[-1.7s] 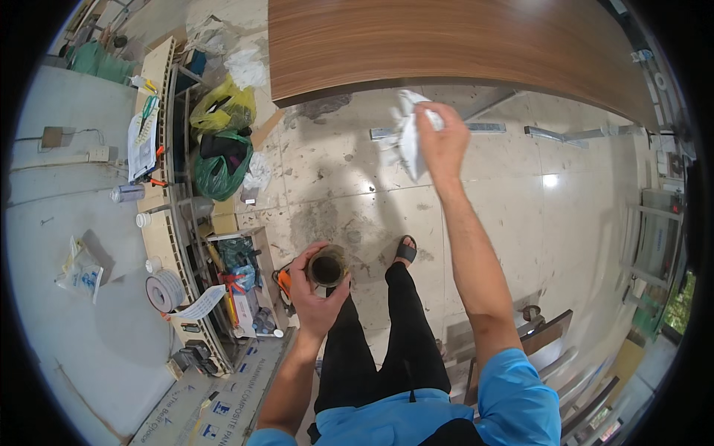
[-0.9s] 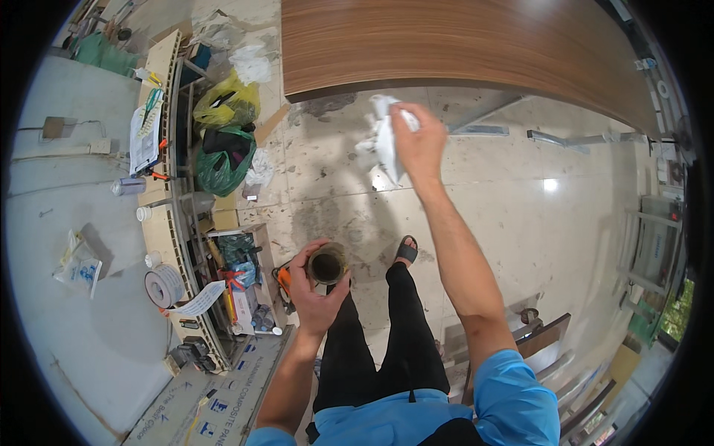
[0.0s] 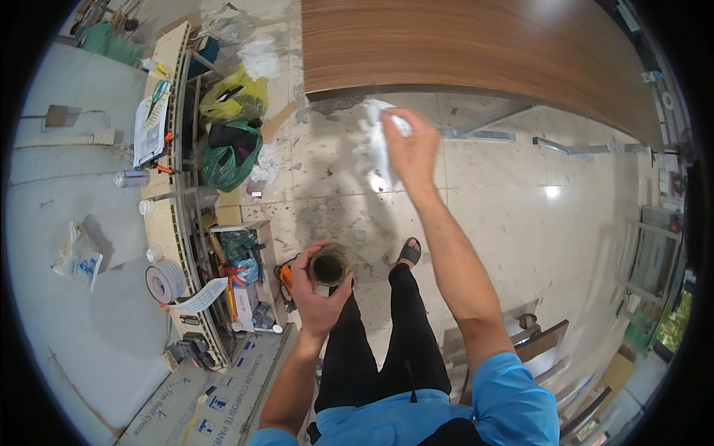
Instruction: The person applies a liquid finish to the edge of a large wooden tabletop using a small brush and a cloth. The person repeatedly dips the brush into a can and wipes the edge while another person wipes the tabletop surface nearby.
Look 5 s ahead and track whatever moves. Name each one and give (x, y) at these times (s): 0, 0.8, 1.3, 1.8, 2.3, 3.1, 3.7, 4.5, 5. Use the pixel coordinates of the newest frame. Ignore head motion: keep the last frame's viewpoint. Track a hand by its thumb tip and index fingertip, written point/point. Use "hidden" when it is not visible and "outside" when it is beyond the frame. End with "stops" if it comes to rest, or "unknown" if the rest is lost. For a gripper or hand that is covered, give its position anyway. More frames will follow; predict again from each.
small glass jar of brown finish: (329, 265) (307, 271) (297, 271) (294, 268) (299, 267) (299, 270) (299, 267) (353, 251) (410, 240)
white cloth rag: (379, 143) (316, 142) (326, 149) (374, 149) (308, 155) (329, 162) (371, 150) (505, 134) (551, 137)
stained cotton swab: hidden hidden hidden (386, 102) (304, 118) (326, 108) (386, 99) (531, 112) (573, 120)
left hand: (348, 275)/(318, 248) (328, 280)/(295, 252) (317, 281)/(283, 254) (316, 277)/(281, 250) (322, 278)/(288, 249) (319, 280)/(285, 251) (321, 276)/(287, 248) (368, 264)/(344, 228) (420, 255)/(405, 217)
right hand: (385, 117)/(387, 111) (325, 124)/(325, 114) (339, 126)/(339, 119) (378, 118)/(375, 114) (316, 125)/(314, 119) (328, 124)/(328, 124) (379, 115)/(379, 109) (531, 121)/(530, 117) (570, 127)/(569, 125)

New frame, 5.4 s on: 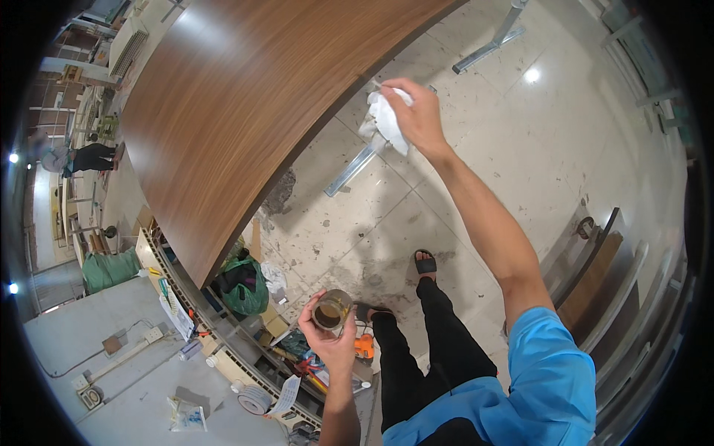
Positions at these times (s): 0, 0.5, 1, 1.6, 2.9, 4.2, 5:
small glass jar of brown finish: (331, 311) (334, 308) (336, 299) (390, 288) (382, 290) (378, 308) (345, 372)
white cloth rag: (385, 118) (369, 87) (423, 148) (400, 237) (426, 186) (413, 65) (208, 331)
stained cotton swab: (378, 84) (414, 67) (439, 99) (452, 205) hidden hidden hidden
left hand: (355, 314)/(314, 300) (353, 312)/(317, 295) (357, 304)/(320, 287) (402, 300)/(380, 266) (399, 298)/(375, 269) (396, 315)/(367, 288) (363, 377)/(336, 359)
right hand: (387, 91)/(385, 87) (383, 61)/(388, 60) (425, 102)/(414, 113) (424, 213)/(398, 214) (427, 164)/(429, 152) (419, 46)/(425, 30) (230, 357)/(225, 360)

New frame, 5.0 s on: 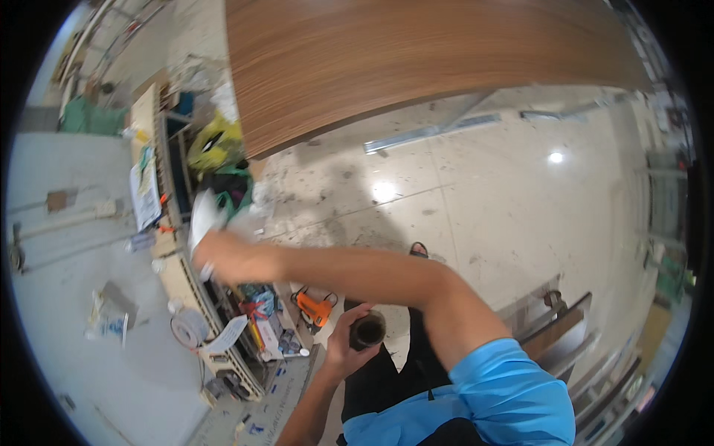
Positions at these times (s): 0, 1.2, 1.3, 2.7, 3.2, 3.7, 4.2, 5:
small glass jar of brown finish: (367, 330) (362, 241) (358, 243) (344, 238) (340, 267) (264, 342) (240, 366) (223, 357)
white cloth rag: (204, 223) (433, 188) (430, 187) (427, 186) (422, 235) (279, 262) (184, 292) (167, 298)
stained cotton swab: hidden hidden hidden (439, 167) (411, 216) hidden hidden hidden
left hand: (381, 342)/(365, 312) (371, 251)/(351, 231) (368, 250)/(348, 232) (353, 245)/(337, 228) (355, 271)/(329, 257) (274, 339)/(253, 338) (243, 358)/(233, 367) (225, 349)/(217, 359)
right hand: (217, 269)/(208, 269) (440, 180)/(441, 182) (436, 175)/(439, 177) (433, 172)/(440, 176) (415, 222)/(413, 221) (265, 261)/(267, 256) (179, 291)/(176, 294) (159, 297)/(158, 295)

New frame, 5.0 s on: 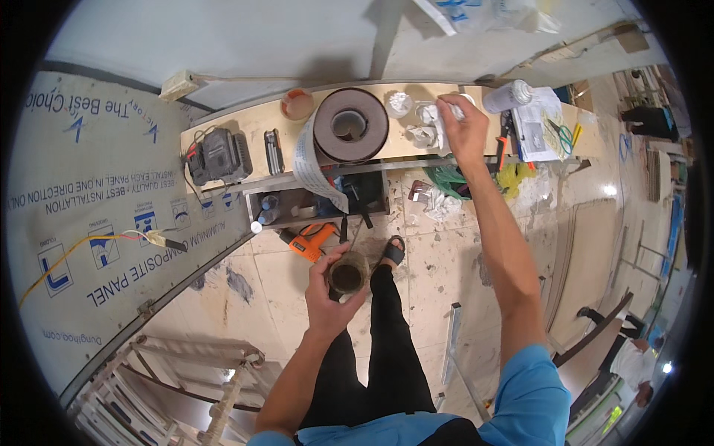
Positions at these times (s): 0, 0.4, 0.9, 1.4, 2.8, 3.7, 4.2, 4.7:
small glass jar of brown finish: (347, 274) (415, 280) (472, 361) (490, 385) (492, 363) stops
white cloth rag: (433, 124) (453, 314) (468, 381) (475, 406) (492, 395) (498, 389) stops
fresh white cotton swab: hidden (464, 276) (483, 356) (488, 386) (506, 386) (519, 380) stops
left hand: (366, 286)/(337, 255) (421, 300)/(422, 259) (460, 371)/(490, 350) (477, 391)/(507, 381) (479, 369)/(505, 359) stops
right hand: (440, 107)/(441, 104) (475, 294)/(476, 286) (475, 372)/(479, 368) (481, 398)/(483, 396) (497, 392)/(499, 393) (509, 387)/(510, 388) stops

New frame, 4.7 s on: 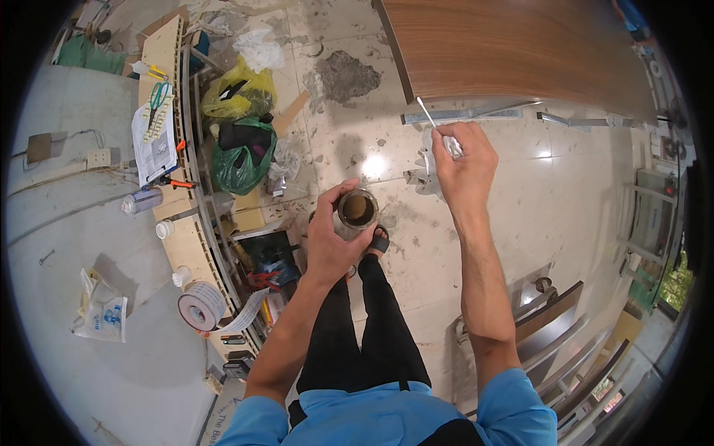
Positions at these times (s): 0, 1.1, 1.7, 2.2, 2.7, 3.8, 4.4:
small glass jar of brown finish: (356, 212) (357, 212) (355, 210) (357, 211) (349, 214) (367, 197) (363, 191)
white cloth rag: (431, 165) (466, 142) (469, 134) (467, 138) (438, 157) (406, 202) (417, 228)
fresh white cotton swab: (426, 113) (436, 104) (436, 100) (437, 103) (425, 114) (375, 197) (390, 192)
left hand: (371, 225)/(348, 187) (372, 224)/(350, 188) (373, 222)/(350, 186) (374, 224)/(350, 188) (365, 226)/(341, 191) (377, 212)/(357, 174) (377, 206)/(352, 165)
right hand: (436, 136)/(439, 133) (463, 115)/(461, 108) (465, 108)/(461, 100) (462, 113)/(459, 105) (442, 132)/(441, 126) (411, 218)/(405, 203) (416, 194)/(417, 188)

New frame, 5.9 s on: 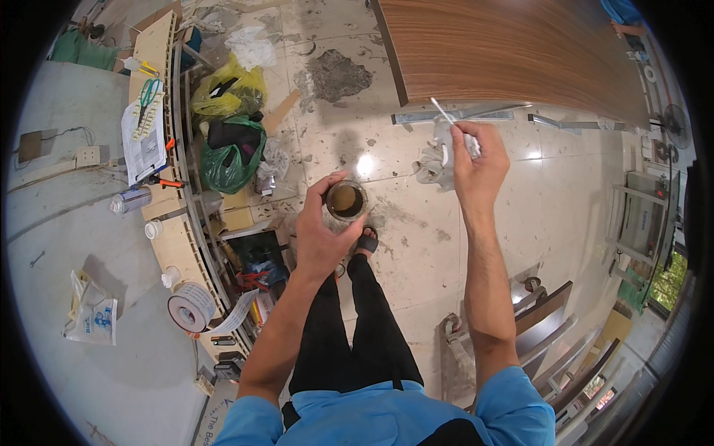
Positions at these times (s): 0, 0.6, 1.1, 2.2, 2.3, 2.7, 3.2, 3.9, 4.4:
small glass jar of brown finish: (345, 202) (344, 204) (345, 207) (334, 207) (335, 206) (330, 209) (324, 213) (318, 232) (288, 234)
white cloth rag: (441, 157) (446, 157) (426, 165) (421, 163) (416, 163) (424, 163) (441, 101) (433, 141) (360, 159)
fresh white cotton swab: (443, 111) (456, 112) (438, 113) (423, 117) (414, 120) (446, 107) (433, 63) (474, 124) hidden
left hand: (360, 216)/(339, 178) (360, 217)/(339, 179) (362, 219)/(340, 182) (350, 219)/(324, 183) (350, 217)/(325, 183) (347, 220)/(322, 185) (342, 224)/(317, 189) (336, 243)/(311, 212) (308, 244)/(279, 213)
right hand: (456, 129)/(460, 128) (468, 132)/(472, 131) (441, 135)/(446, 133) (431, 136)/(434, 134) (430, 137)/(433, 135) (455, 130)/(459, 129) (439, 81)/(445, 77) (461, 132)/(449, 120) (389, 146)/(377, 133)

